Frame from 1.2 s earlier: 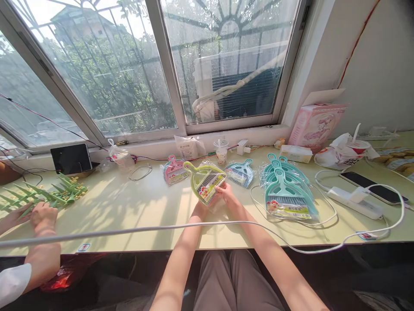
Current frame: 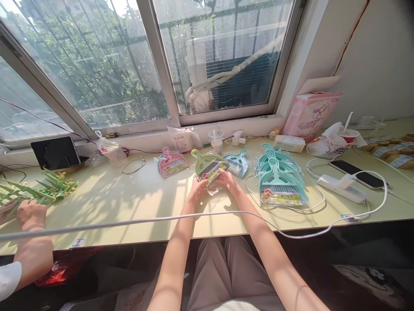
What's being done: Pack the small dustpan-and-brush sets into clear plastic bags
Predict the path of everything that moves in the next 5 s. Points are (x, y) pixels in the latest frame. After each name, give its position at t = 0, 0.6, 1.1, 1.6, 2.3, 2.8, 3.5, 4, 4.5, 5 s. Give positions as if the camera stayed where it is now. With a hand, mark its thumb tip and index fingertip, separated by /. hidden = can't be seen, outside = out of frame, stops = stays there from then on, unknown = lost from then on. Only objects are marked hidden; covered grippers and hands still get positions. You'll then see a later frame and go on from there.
green dustpan-and-brush set: (210, 167) (208, 173) (211, 171) (213, 171) (210, 168) (212, 166) (238, 163) stops
clear plastic bag: (210, 169) (209, 174) (211, 172) (213, 172) (210, 169) (212, 167) (238, 164) stops
pink dustpan: (171, 162) (171, 162) (171, 162) (171, 162) (171, 162) (171, 162) (171, 162) (171, 162) (174, 172) (204, 167)
small pink brush: (171, 162) (171, 162) (171, 162) (171, 162) (171, 162) (171, 162) (171, 162) (171, 162) (174, 172) (203, 168)
yellow label card: (173, 167) (173, 167) (173, 167) (173, 167) (173, 167) (173, 167) (173, 167) (173, 167) (178, 178) (205, 180)
clear plastic bag: (171, 165) (171, 165) (171, 165) (171, 165) (171, 165) (171, 165) (171, 165) (171, 165) (176, 172) (205, 169)
right hand: (215, 171)/(218, 172) (221, 172)/(223, 173) (221, 169)/(223, 172) (223, 170)/(223, 166) (221, 171)/(223, 168) (214, 173)/(217, 174) (227, 168)/(229, 172) (209, 176)/(215, 186) (208, 177)/(209, 181) (215, 183)/(205, 179)

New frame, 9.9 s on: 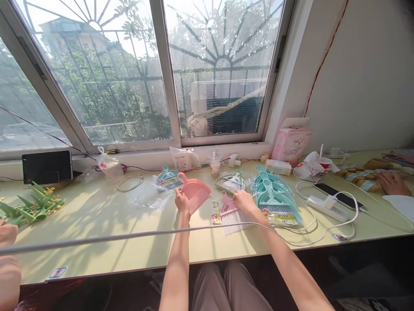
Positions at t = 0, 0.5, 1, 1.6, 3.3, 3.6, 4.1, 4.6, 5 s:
pink dustpan: (195, 193) (209, 193) (211, 193) (210, 190) (217, 190) stops
small pink brush: (230, 213) (209, 191) (211, 191) (210, 189) (218, 194) (215, 189) (217, 194) stops
yellow label card: (215, 213) (215, 213) (215, 213) (215, 213) (220, 193) (221, 196) (220, 193) (219, 194) (221, 196)
left hand: (184, 192)/(184, 189) (203, 187)/(205, 184) (207, 186)/(206, 184) (206, 187)/(203, 183) (222, 201)/(216, 187) (218, 196)/(210, 185) stops
right hand: (234, 202)/(233, 203) (212, 183)/(212, 185) (206, 182)/(204, 177) (209, 183)/(207, 178) (231, 185)/(232, 180) (224, 187)/(230, 180) (227, 185)/(228, 186) stops

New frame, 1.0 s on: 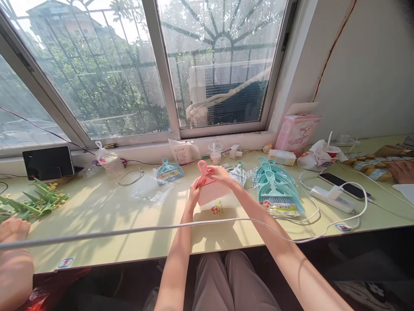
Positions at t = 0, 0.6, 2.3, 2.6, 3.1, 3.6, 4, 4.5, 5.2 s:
pink dustpan: (210, 187) (209, 184) (216, 184) (212, 182) (215, 183) (214, 182) (214, 182) (205, 179) (209, 180)
small pink brush: (210, 184) (209, 182) (217, 188) (214, 182) (216, 188) (216, 187) (215, 186) (207, 180) (211, 181)
yellow label card: (217, 207) (217, 207) (219, 186) (221, 189) (219, 186) (219, 188) (220, 190) (212, 183) (216, 186)
left hand: (205, 179)/(205, 177) (205, 180)/(202, 176) (222, 194)/(215, 180) (217, 189)/(209, 179) stops
right hand: (205, 176)/(203, 171) (208, 176)/(206, 172) (230, 178)/(232, 172) (223, 181)/(230, 173) (227, 178)/(228, 179) (226, 179)/(226, 180) (226, 180)/(225, 179) (215, 184)/(216, 181) (216, 187)/(218, 184)

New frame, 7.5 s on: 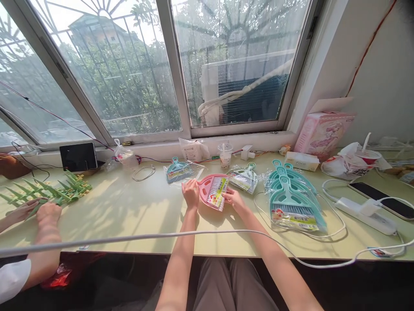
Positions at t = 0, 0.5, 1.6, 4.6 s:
pink dustpan: (213, 191) (214, 183) (221, 182) (208, 212)
small pink brush: (214, 191) (215, 183) (222, 182) (209, 210)
yellow label card: (219, 194) (221, 187) (227, 188) (217, 207)
clear plastic bag: (191, 179) (198, 163) (213, 170) (208, 204)
left hand: (196, 184)/(199, 180) (197, 179)/(195, 175) (220, 190)/(213, 177) unknown
right hand: (220, 194)/(221, 189) (220, 190)/(223, 187) (231, 185)/(232, 182) (217, 202)/(213, 196)

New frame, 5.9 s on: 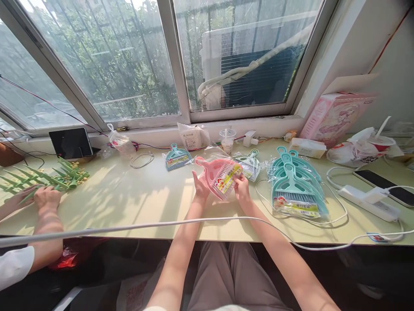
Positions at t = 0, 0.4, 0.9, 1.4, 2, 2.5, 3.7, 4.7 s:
pink dustpan: (219, 175) (230, 173) (234, 170) (231, 172) (234, 169) (218, 168) (221, 173) (218, 168)
small pink brush: (220, 175) (231, 173) (235, 170) (231, 172) (234, 169) (219, 168) (221, 173) (218, 168)
yellow label card: (228, 179) (236, 177) (241, 175) (236, 177) (238, 175) (223, 173) (223, 179) (219, 175)
clear plastic bag: (217, 172) (228, 172) (233, 170) (231, 173) (233, 171) (219, 172) (222, 175) (217, 171)
right hand: (231, 175)/(232, 169) (239, 173)/(239, 169) (244, 173)/(247, 171) (240, 176)/(242, 171) (239, 174)/(243, 169) (231, 170)/(230, 173) (237, 170)/(236, 168) (227, 175)/(233, 173)

